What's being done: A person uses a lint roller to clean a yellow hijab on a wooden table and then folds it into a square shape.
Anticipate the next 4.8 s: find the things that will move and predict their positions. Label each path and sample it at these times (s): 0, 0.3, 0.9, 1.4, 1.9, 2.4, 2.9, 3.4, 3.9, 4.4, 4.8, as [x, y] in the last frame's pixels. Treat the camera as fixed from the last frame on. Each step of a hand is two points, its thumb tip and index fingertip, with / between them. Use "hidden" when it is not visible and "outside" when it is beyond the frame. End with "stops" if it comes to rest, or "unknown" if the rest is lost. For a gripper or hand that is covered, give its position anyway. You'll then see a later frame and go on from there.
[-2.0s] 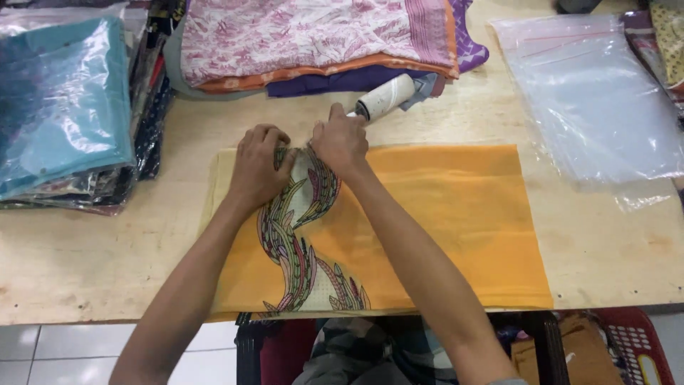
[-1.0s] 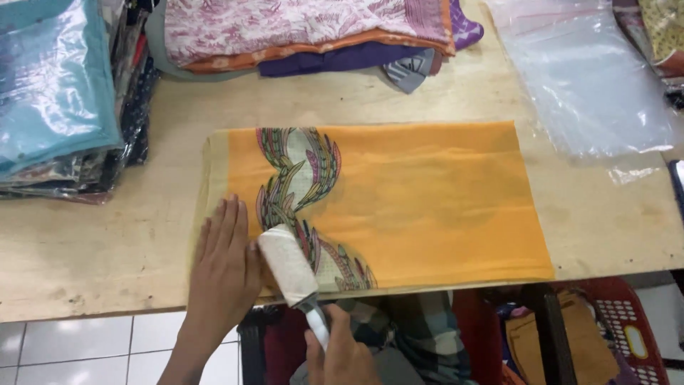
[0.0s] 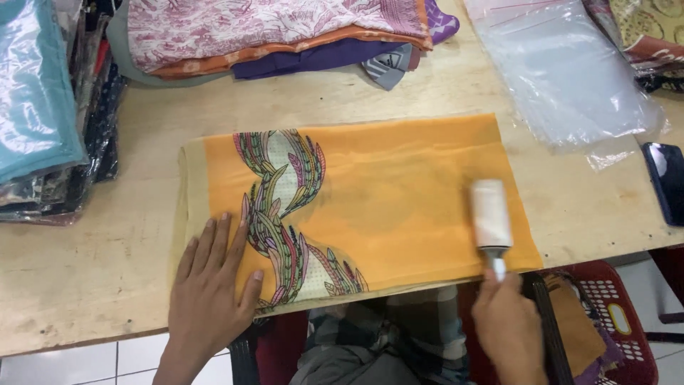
white lint roller: [492, 222] [527, 223] [313, 275] [339, 262] [436, 234] [520, 205] [486, 128] [329, 256] [315, 250] [347, 239] [426, 219]
left hand: [259, 272]/[244, 223] [262, 271]/[247, 221] [271, 253]/[250, 206] [277, 253]/[252, 200] [276, 254]/[251, 201] [274, 255]/[253, 201] [272, 246]/[253, 192] [268, 241]/[239, 184] [272, 241]/[247, 189] [276, 241]/[252, 192] [276, 241]/[253, 193]
right hand: [492, 277]/[500, 294] [523, 268]/[531, 291] [338, 326]/[351, 324] [362, 314]/[376, 320] [447, 286]/[451, 289] [518, 259]/[518, 269] [502, 188]/[466, 192] [351, 311]/[357, 305] [332, 301]/[343, 282] [365, 288]/[376, 302] [437, 268]/[440, 281]

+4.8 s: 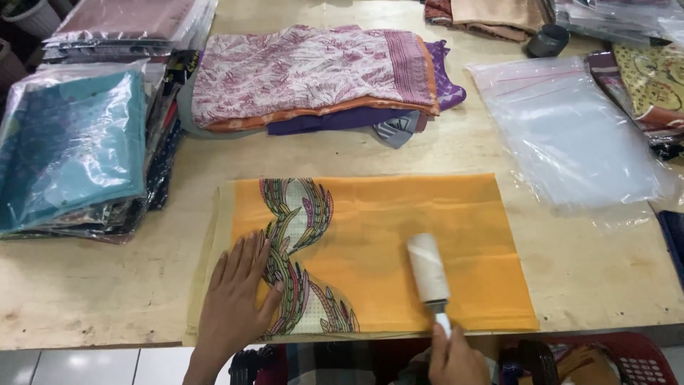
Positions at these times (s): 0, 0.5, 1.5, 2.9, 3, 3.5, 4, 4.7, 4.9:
white lint roller: [430, 276] [518, 281] [349, 283] [347, 292] [351, 294] [457, 275] [523, 275] [335, 215] [352, 212]
left hand: [282, 285]/[267, 240] [281, 287]/[267, 239] [317, 283]/[304, 237] [330, 295]/[324, 249] [332, 296]/[330, 250] [340, 300]/[327, 246] [340, 299]/[327, 248] [309, 218]/[295, 188] [311, 216]/[296, 186]
right hand: [437, 327]/[442, 342] [511, 325]/[516, 353] [358, 327]/[375, 341] [353, 335]/[367, 351] [359, 336]/[372, 354] [462, 317]/[463, 344] [520, 314]/[519, 340] [335, 247]/[350, 259] [354, 244]/[369, 258]

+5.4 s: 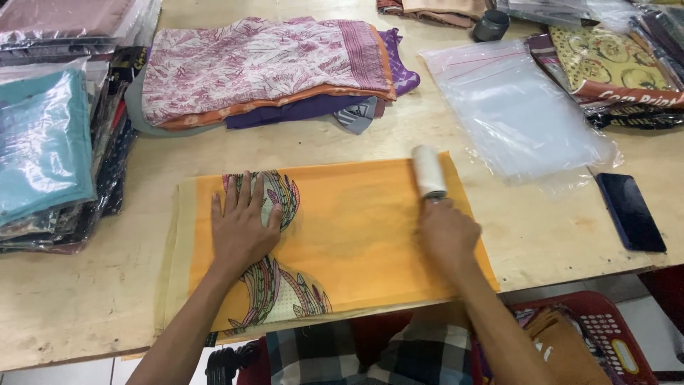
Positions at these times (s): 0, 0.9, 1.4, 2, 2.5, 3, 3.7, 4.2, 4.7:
white lint roller: [430, 175] [226, 198] [332, 168] [464, 161] [238, 213] [281, 196] [443, 175] [419, 177] [221, 231]
left hand: [280, 206]/[263, 178] [211, 211]/[200, 183] [228, 205]/[202, 184] [221, 205]/[201, 185] [206, 218]/[199, 195] [219, 219]/[202, 193] [218, 220]/[203, 194] [184, 232]/[178, 202] [203, 240]/[197, 214]
right hand: [428, 204]/[440, 222] [232, 227]/[252, 231] [332, 197]/[346, 208] [459, 183]/[470, 202] [245, 242]/[268, 251] [283, 227]/[300, 240] [441, 202]/[452, 220] [413, 209]/[422, 225] [228, 263]/[256, 272]

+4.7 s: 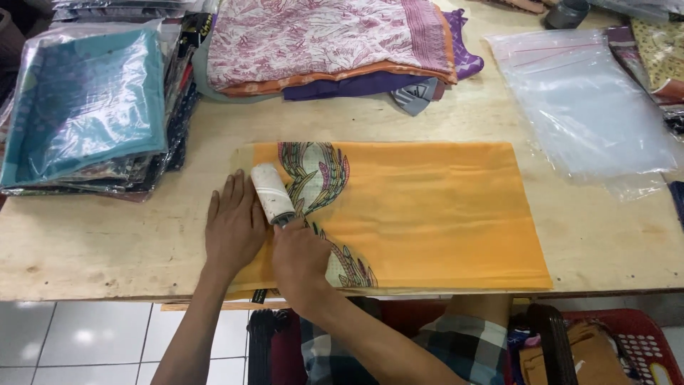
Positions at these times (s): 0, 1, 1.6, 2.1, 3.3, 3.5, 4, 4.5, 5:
white lint roller: [274, 197] [485, 173] [472, 176] [291, 220] [498, 190] [505, 194] [504, 196] [382, 200] [307, 227]
left hand: [256, 203]/[251, 178] [266, 204]/[252, 178] [256, 217]/[247, 190] [253, 234]/[246, 198] stops
right hand: [277, 228]/[302, 240] [477, 203]/[487, 225] [462, 211]/[467, 234] [293, 253]/[313, 266] [496, 220]/[504, 243] [503, 225]/[511, 248] [504, 226]/[508, 249] [382, 242]/[394, 257] [314, 262]/[334, 271]

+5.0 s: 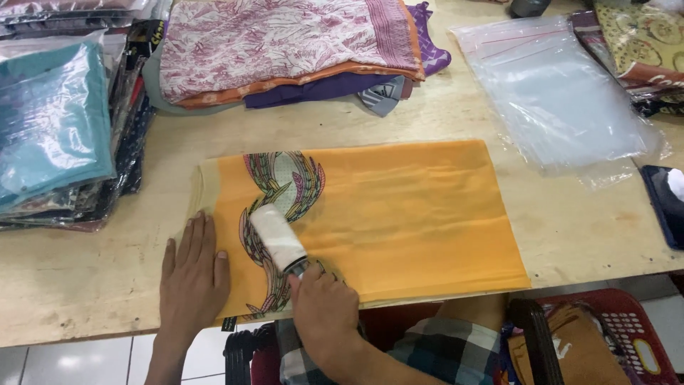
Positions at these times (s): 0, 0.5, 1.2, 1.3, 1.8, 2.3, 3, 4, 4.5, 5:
white lint roller: [280, 242] [373, 205] [492, 193] [449, 198] [325, 261] [410, 234] [515, 231] [400, 258] [542, 254] [428, 239]
left hand: [220, 256]/[208, 218] [218, 256]/[208, 218] [221, 256]/[210, 218] [221, 254]/[207, 221] [271, 269]/[255, 220] [271, 268]/[256, 219] [271, 268]/[256, 219] [272, 267]/[257, 218] [272, 268]/[257, 219] [222, 278]/[207, 240]
right hand: [290, 277]/[312, 285] [374, 239]/[389, 259] [486, 227]/[488, 252] [448, 240]/[454, 259] [331, 301]/[349, 313] [411, 271]/[423, 300] [515, 263]/[515, 289] [407, 297]/[415, 321] [541, 286]/[540, 315] [446, 286]/[441, 304]

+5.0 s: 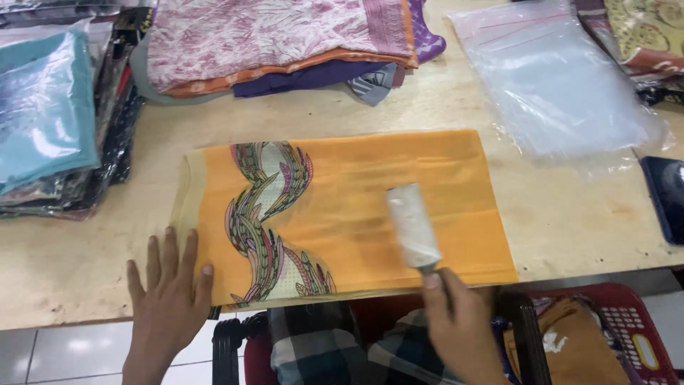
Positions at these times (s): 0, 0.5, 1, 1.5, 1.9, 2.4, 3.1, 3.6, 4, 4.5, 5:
white lint roller: [414, 232] [324, 265] [386, 261] [358, 256] [284, 251] [147, 274] [350, 270] [247, 273] [211, 280] [162, 293] [387, 193]
left hand: [207, 269]/[193, 231] [352, 330]/[359, 318] [378, 303]/[381, 316] [352, 301]/[345, 323] [284, 293]/[286, 324] [153, 314]/[161, 347] [345, 315]/[337, 339] [248, 322]/[253, 342] [212, 326]/[220, 349] [169, 339]/[184, 363] [380, 236]/[378, 262]
right hand: [430, 280]/[426, 298] [352, 312]/[346, 298] [457, 220]/[455, 200] [444, 221]/[447, 192] [444, 221]/[447, 192] [444, 221]/[448, 191] [443, 218]/[448, 189] [443, 220]/[449, 191] [443, 220]/[448, 191] [443, 221]/[448, 192] [461, 180]/[463, 157]

